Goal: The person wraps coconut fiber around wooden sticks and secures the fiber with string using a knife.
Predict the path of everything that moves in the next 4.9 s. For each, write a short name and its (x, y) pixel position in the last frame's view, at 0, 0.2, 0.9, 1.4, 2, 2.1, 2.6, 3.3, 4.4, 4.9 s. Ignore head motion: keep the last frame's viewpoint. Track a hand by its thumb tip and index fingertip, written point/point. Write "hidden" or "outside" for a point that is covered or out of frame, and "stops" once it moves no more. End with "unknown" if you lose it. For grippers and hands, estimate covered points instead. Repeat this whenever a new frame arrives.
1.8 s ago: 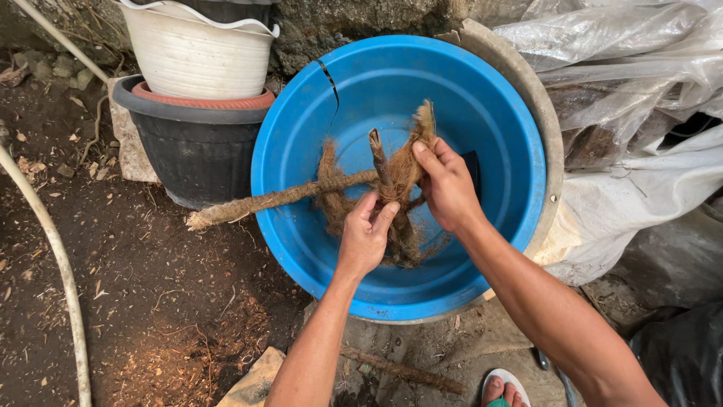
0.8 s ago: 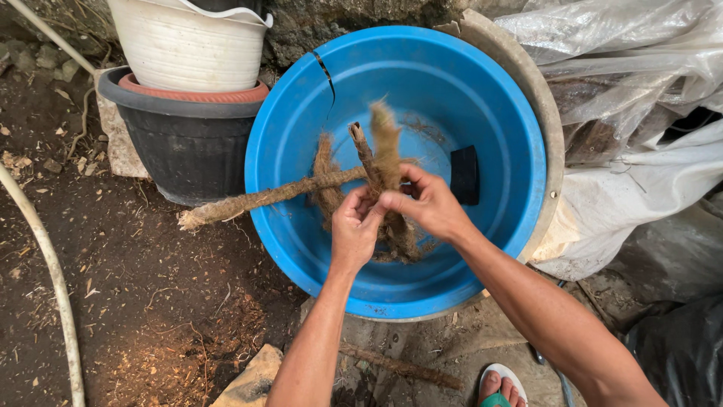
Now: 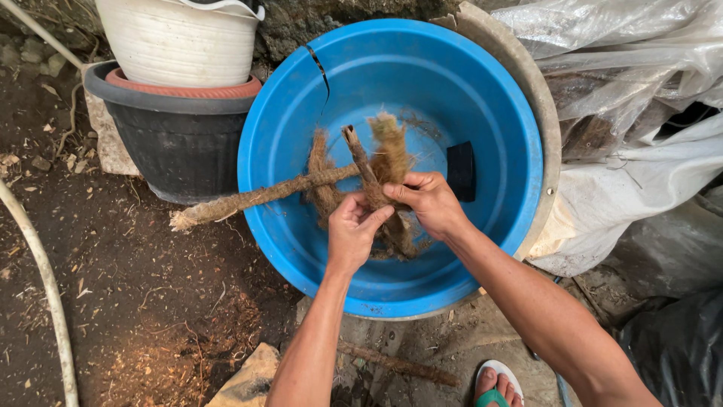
wooden stick: (373, 187) (375, 186) (369, 188) (344, 199) (356, 197) (360, 196) (339, 204) (358, 201) (363, 197) (366, 199)
coconut fiber strip: (390, 161) (400, 153) (406, 155) (393, 179) (370, 199) (371, 198) (363, 201) (367, 201) (378, 191) (382, 193)
left hand: (388, 212)/(380, 200) (388, 213)/(383, 198) (392, 211)/(384, 196) (371, 215)/(359, 202) (386, 214)/(366, 198) (390, 216)/(371, 200) (362, 212)/(348, 198) (388, 221)/(379, 212) (386, 218)/(381, 206) (394, 220)/(379, 206)
right hand: (387, 191)/(381, 188) (398, 175)/(389, 177) (390, 182)/(382, 186) (437, 193)/(437, 191) (378, 218)/(374, 200) (386, 208)/(381, 200) (421, 203)/(424, 183) (380, 214)/(376, 202) (386, 197)/(384, 202) (377, 218)/(376, 205)

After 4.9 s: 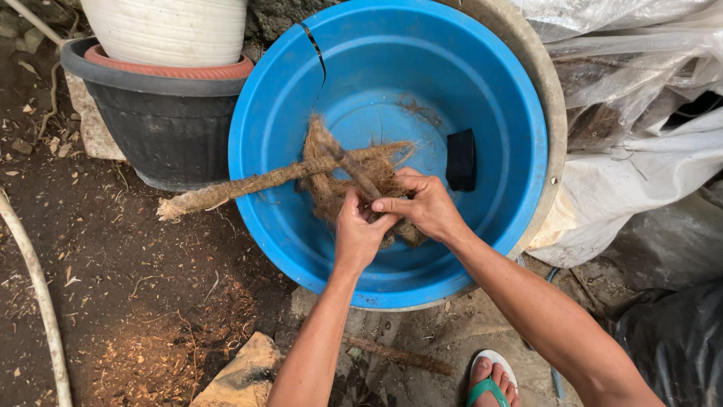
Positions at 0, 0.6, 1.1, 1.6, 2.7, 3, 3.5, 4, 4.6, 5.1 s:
wooden stick: (366, 187) (366, 179) (367, 176) (379, 158) (387, 136) (382, 136) (376, 137) (364, 148) (349, 144) (235, 156)
coconut fiber strip: (383, 181) (399, 177) (389, 181) (407, 163) (406, 143) (402, 147) (398, 145) (391, 151) (433, 156) (458, 169)
left hand: (394, 209)/(379, 194) (390, 210)/(385, 193) (396, 209)/(388, 200) (400, 205)/(384, 188) (391, 196)/(383, 182) (386, 198)/(383, 189) (378, 187)/(386, 181) (385, 193)/(375, 184) (380, 190)/(385, 184) (315, 186)/(322, 170)
right hand: (377, 207)/(376, 194) (395, 186)/(389, 183) (385, 206)/(387, 204) (403, 177)/(404, 186) (392, 189)/(393, 177) (396, 190)/(398, 191) (387, 202)/(393, 193) (394, 192)/(394, 191) (410, 170)/(403, 168) (451, 162)/(449, 162)

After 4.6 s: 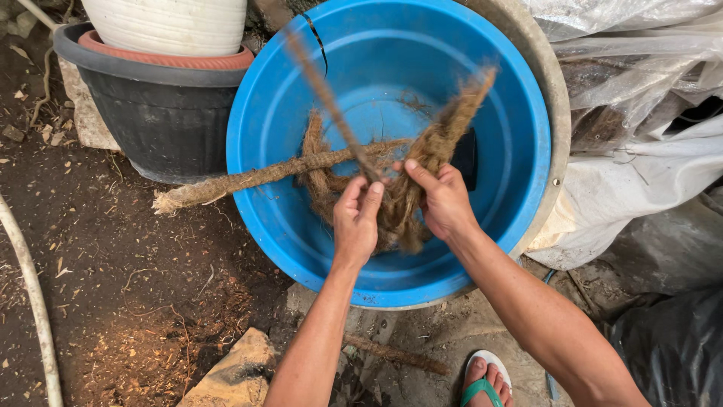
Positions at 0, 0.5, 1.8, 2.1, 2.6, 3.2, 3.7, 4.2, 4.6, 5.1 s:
wooden stick: (348, 138) (231, 149) (239, 125) (240, 148) (196, 175) (230, 144) (227, 164) (202, 207) (198, 237) (179, 208)
coconut fiber strip: (433, 150) (457, 163) (369, 205) (393, 195) (384, 195) (377, 218) (390, 189) (396, 190) (448, 193) (390, 222)
left hand: (379, 185)/(384, 179) (313, 180)/(321, 164) (329, 173)/(320, 166) (326, 171)/(318, 164) (284, 184)/(276, 167) (307, 179)/(331, 178) (303, 181)/(323, 173) (288, 183)/(315, 222) (235, 198)/(266, 229) (239, 185)/(274, 211)
right hand: (410, 164)/(403, 162) (451, 156)/(448, 156) (376, 211)/(377, 199) (409, 178)/(404, 179) (457, 156)/(459, 153) (386, 198)/(379, 201) (402, 179)/(405, 183) (394, 183)/(393, 202) (464, 141)/(454, 157) (367, 227)/(365, 187)

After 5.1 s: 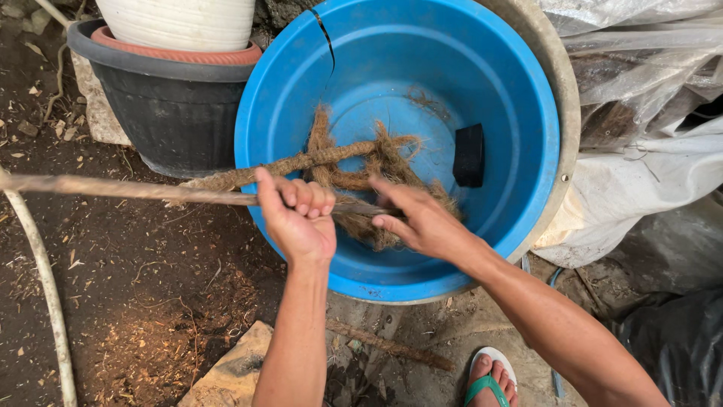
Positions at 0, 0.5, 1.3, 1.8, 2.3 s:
wooden stick: (198, 196) (310, 180) (308, 175) (268, 121) (75, 292)
left hand: (256, 175)/(289, 203) (285, 168)/(293, 168) (374, 188)/(363, 156) (322, 147)/(316, 135) (62, 270)/(78, 273)
right hand: (379, 222)/(379, 183) (428, 195)/(435, 180) (422, 174)/(421, 172) (414, 213)/(408, 177) (360, 191)/(352, 175)

